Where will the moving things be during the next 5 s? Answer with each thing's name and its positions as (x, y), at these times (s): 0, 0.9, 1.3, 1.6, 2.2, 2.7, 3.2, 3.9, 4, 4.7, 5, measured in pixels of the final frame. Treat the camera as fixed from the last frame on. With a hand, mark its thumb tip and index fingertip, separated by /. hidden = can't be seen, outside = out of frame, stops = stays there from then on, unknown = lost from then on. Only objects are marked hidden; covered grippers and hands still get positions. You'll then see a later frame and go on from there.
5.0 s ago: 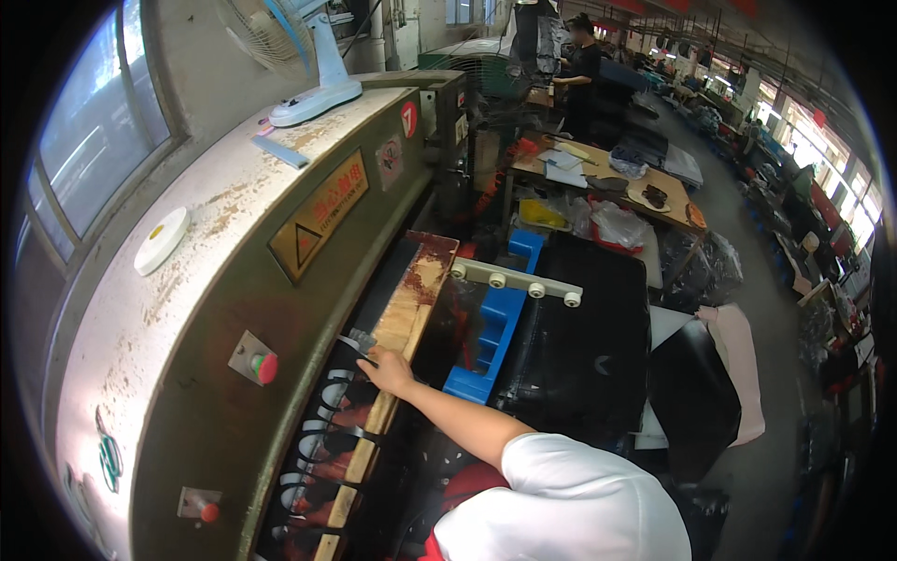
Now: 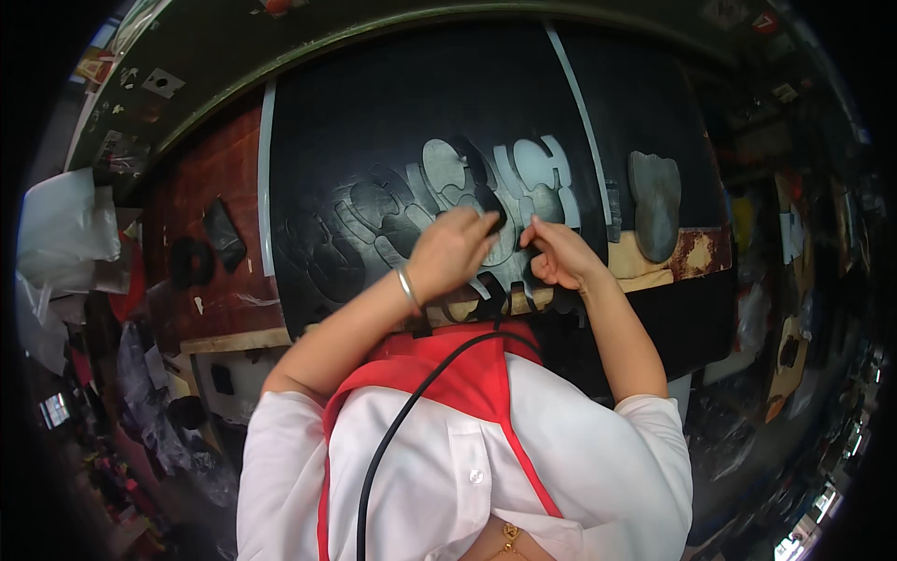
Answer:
metal cutting die: (655, 205) (655, 205) (655, 205) (655, 205) (655, 205) (655, 205) (655, 205) (655, 205) (655, 205) (566, 124) (336, 147)
black leather sheet: (428, 154) (428, 154) (428, 154) (428, 154) (428, 154) (428, 154) (428, 154) (397, 137) (418, 132) (406, 122) (392, 119)
bunch of black U-shaped leather cutouts: (479, 189) (367, 165) (414, 211) (305, 172) (380, 275) (286, 213) (149, 243) (195, 250) stops
left hand: (494, 231)/(498, 204) (399, 182)/(395, 157) (395, 212)/(406, 210) (236, 144)/(266, 153) (365, 290)/(354, 262) (228, 216)/(238, 216) (130, 248)/(123, 245) (314, 178)/(294, 153) (330, 167)/(309, 142) (329, 194)/(309, 167) (310, 199)/(287, 172)
right hand: (530, 218)/(524, 244) (465, 225)/(475, 244) (437, 250)/(447, 238) (410, 283)/(414, 238) (381, 243)/(383, 253) (360, 307)/(342, 264) (432, 250)/(427, 226) (652, 208)/(675, 201) (655, 212)/(681, 204) (562, 176)/(591, 136) (353, 186)/(350, 136)

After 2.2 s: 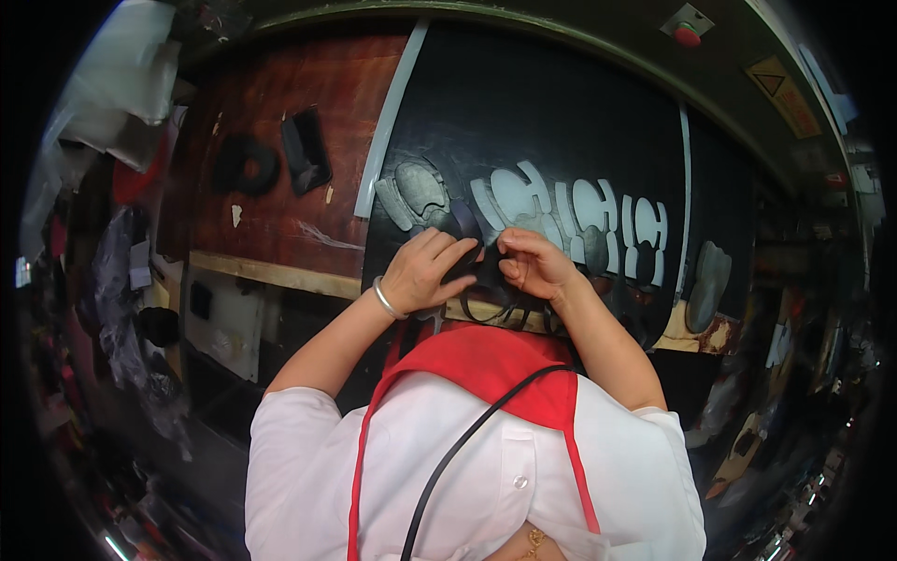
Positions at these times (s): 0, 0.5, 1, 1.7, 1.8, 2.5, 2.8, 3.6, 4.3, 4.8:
metal cutting die: (708, 286) (708, 286) (708, 286) (708, 286) (708, 286) (679, 201) (477, 119) (478, 72) (469, 80) (463, 85)
black leather sheet: (533, 154) (533, 154) (533, 154) (528, 138) (546, 142) (558, 133) (555, 126) (543, 84) (541, 103) (554, 107)
bunch of black U-shaped leather cutouts: (474, 261) (398, 157) (204, 122) (248, 153) stops
red-brown wooden sliding press table: (280, 210) (280, 210) (280, 210) (280, 210) (280, 210) (280, 210) (280, 210) (300, 111) (326, 59) (293, 135)
left hand: (464, 271)/(470, 240) (354, 130)/(363, 137) (190, 114)/(182, 106) (442, 137)/(431, 102) (459, 134)/(446, 100) (446, 159)/(438, 123) (425, 155)/(414, 117) (395, 120)/(387, 129) (405, 78)/(398, 95) (395, 156)/(385, 170)
right hand: (504, 233)/(501, 243) (443, 284)/(443, 235) (546, 258)/(549, 236) (698, 287)/(716, 288) (696, 290)/(717, 291) (662, 240)/(691, 218) (486, 165)/(507, 118) (665, 49)/(671, 60) (679, 171)/(678, 176) (471, 123)/(499, 70)

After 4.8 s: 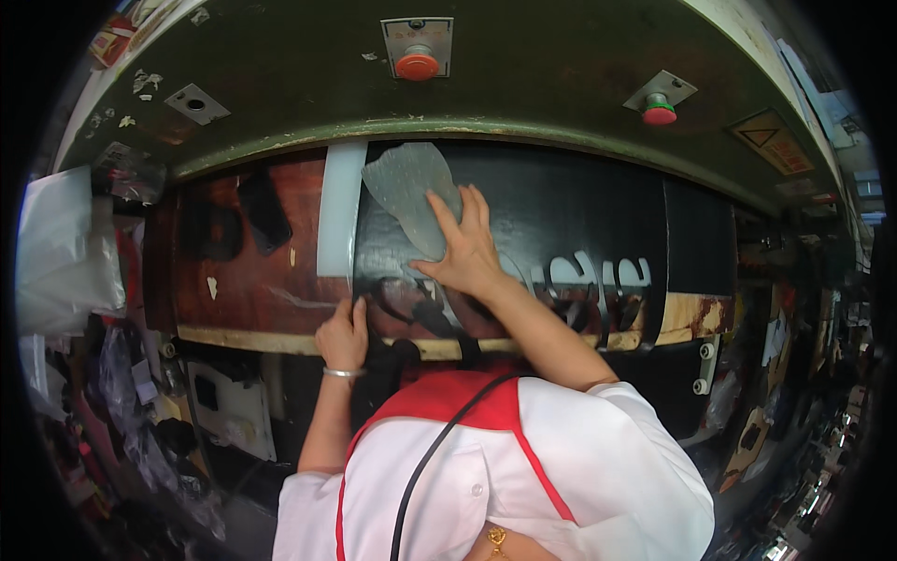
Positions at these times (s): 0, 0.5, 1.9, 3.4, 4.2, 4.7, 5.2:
metal cutting die: (413, 194) (502, 218) (482, 175) (482, 175) (482, 175) (621, 219) (613, 199)
black leather sheet: (519, 224) (496, 265) (513, 225) (497, 196) (510, 237) (496, 268) (503, 234)
red-brown wooden sliding press table: (252, 280) (255, 319) (254, 250) (243, 219) (242, 269) (246, 317) (244, 269)
left hand: (359, 301)/(352, 311) (363, 348)/(359, 354) (334, 268)/(336, 285) (336, 207)/(328, 215) (335, 277)/(339, 293) (346, 355)/(348, 364) (339, 288)/(337, 301)
right hand: (429, 258)/(450, 191) (496, 276)/(533, 216) (652, 249)/(667, 244) (616, 127)/(631, 142) (609, 240)/(640, 219) (616, 273)/(644, 247) (626, 203)/(661, 187)

